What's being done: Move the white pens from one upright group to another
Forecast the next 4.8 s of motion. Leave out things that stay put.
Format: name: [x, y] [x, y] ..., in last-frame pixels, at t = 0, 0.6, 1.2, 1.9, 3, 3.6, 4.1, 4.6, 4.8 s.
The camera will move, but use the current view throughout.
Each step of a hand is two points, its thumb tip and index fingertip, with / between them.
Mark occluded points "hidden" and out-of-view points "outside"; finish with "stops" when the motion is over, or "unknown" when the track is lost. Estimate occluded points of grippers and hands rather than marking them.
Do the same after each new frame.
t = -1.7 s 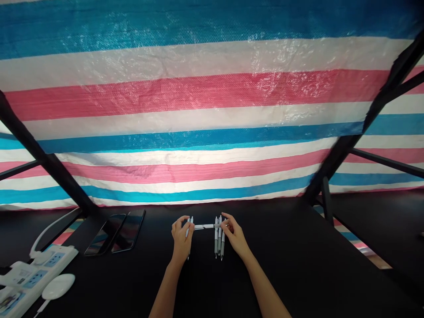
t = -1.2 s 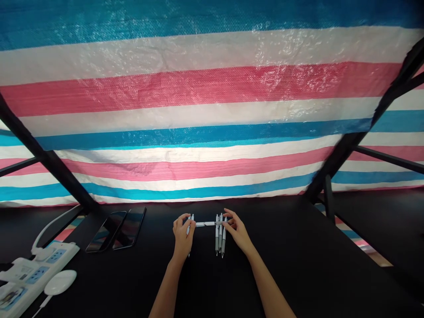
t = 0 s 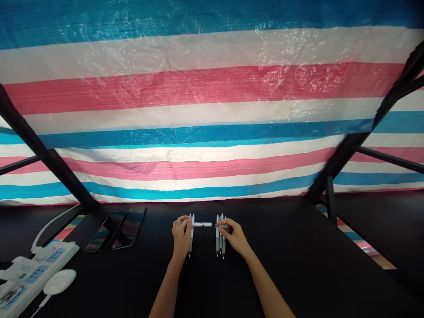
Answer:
left hand: [190, 219]/[194, 227] [182, 219]/[187, 226] [185, 219]/[189, 223] [191, 220]/[196, 224] [193, 220]/[197, 225] [198, 224]/[200, 223] [196, 220]/[197, 224] [197, 222]/[198, 221] [198, 225]/[200, 221]
right hand: [219, 227]/[217, 225] [224, 222]/[222, 221] [222, 223]/[220, 222] [220, 228]/[216, 222] [219, 224]/[217, 227] [224, 218]/[227, 235] [222, 221]/[221, 228] [223, 220]/[223, 229] [225, 218]/[227, 234]

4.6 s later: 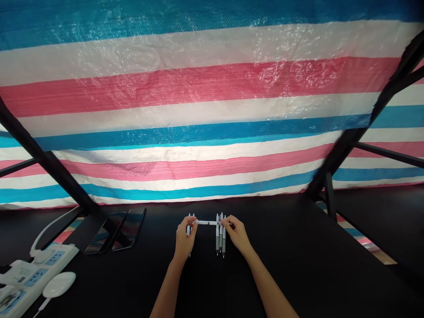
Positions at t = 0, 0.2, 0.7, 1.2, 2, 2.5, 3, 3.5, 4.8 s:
left hand: [196, 221]/[197, 220] [198, 224]/[200, 220] [197, 222]/[196, 217] [195, 220]/[197, 218] [197, 224]/[199, 221] [196, 223]/[198, 220] [193, 227]/[197, 223] [190, 227]/[195, 225] [197, 219]/[193, 211]
right hand: [223, 219]/[223, 228] [224, 217]/[227, 233] [223, 219]/[224, 228] [221, 221]/[220, 221] [223, 217]/[229, 236] [221, 220]/[222, 226] [220, 223]/[220, 224] [218, 224]/[222, 234] [214, 225]/[214, 243]

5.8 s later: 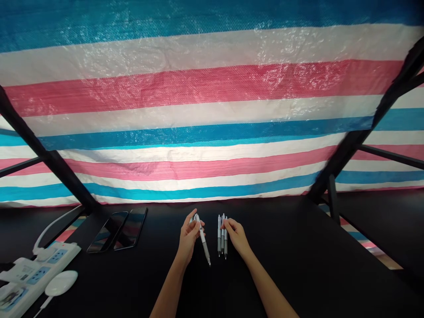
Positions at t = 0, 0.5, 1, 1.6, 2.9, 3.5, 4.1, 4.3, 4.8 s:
white pen with grey grip: [203, 240] [202, 242] [202, 241] [183, 236] hidden hidden hidden hidden hidden
white pen with grey grip: [219, 236] [219, 236] [219, 236] [219, 236] [219, 232] [220, 231] [215, 222] [213, 229] [213, 230]
left hand: [201, 220]/[197, 208] [201, 220]/[200, 209] [201, 222]/[202, 213] [185, 216]/[182, 215] [196, 227]/[198, 222] [197, 225]/[199, 223] [199, 223]/[196, 211] [201, 226]/[203, 217] [200, 225]/[202, 230]
right hand: [224, 219]/[222, 230] [226, 217]/[225, 229] [226, 217]/[224, 230] [218, 224]/[223, 236] [219, 229]/[222, 237] [219, 226]/[222, 236] [222, 219]/[218, 230] [218, 223]/[216, 237] [225, 222]/[221, 221]

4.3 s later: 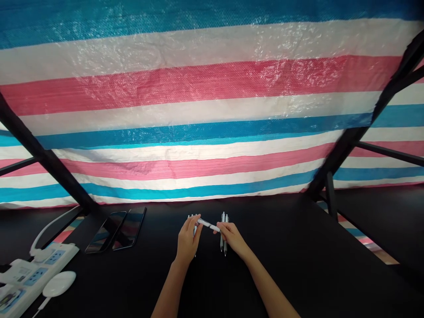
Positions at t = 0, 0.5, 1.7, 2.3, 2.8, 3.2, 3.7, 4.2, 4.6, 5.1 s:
white pen with grey grip: [212, 227] [211, 229] [211, 225] [210, 228] [209, 226] [209, 227] [208, 227] [204, 224] stops
left hand: [200, 225]/[201, 216] [199, 224]/[201, 229] [193, 220]/[195, 226] [195, 221]/[197, 227] [194, 220]/[199, 229] [191, 219]/[197, 225] [190, 220]/[195, 224] [188, 220]/[193, 226] [185, 221]/[191, 229] [187, 221]/[191, 231]
right hand: [216, 221]/[215, 236] [223, 220]/[219, 219] [221, 220]/[218, 220] [217, 225]/[213, 228] [219, 226]/[216, 225] [223, 219]/[219, 221] [221, 223]/[219, 223] [229, 219]/[226, 220] stops

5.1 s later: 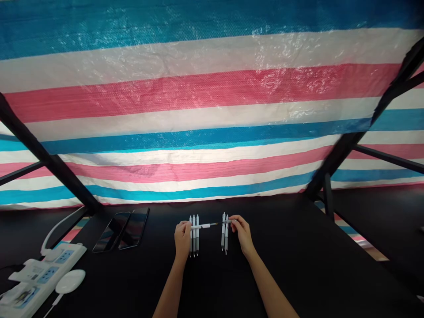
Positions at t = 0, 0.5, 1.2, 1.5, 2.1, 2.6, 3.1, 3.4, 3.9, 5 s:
right hand: [232, 219]/[229, 220] [229, 221]/[227, 222] [223, 225]/[222, 225] [223, 222]/[221, 228] [223, 222]/[223, 233] [222, 223]/[223, 232] [221, 225]/[221, 229] [221, 225]/[220, 224] [220, 227]/[219, 226] [226, 219]/[231, 236]

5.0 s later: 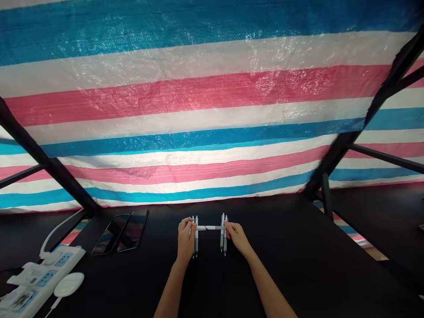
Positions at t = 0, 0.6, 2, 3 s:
white pen with grey grip: [210, 228] [207, 229] [193, 243] [190, 241]
left hand: [194, 223]/[197, 228] [192, 221]/[193, 228] [187, 219]/[188, 214] [182, 218]/[181, 217]

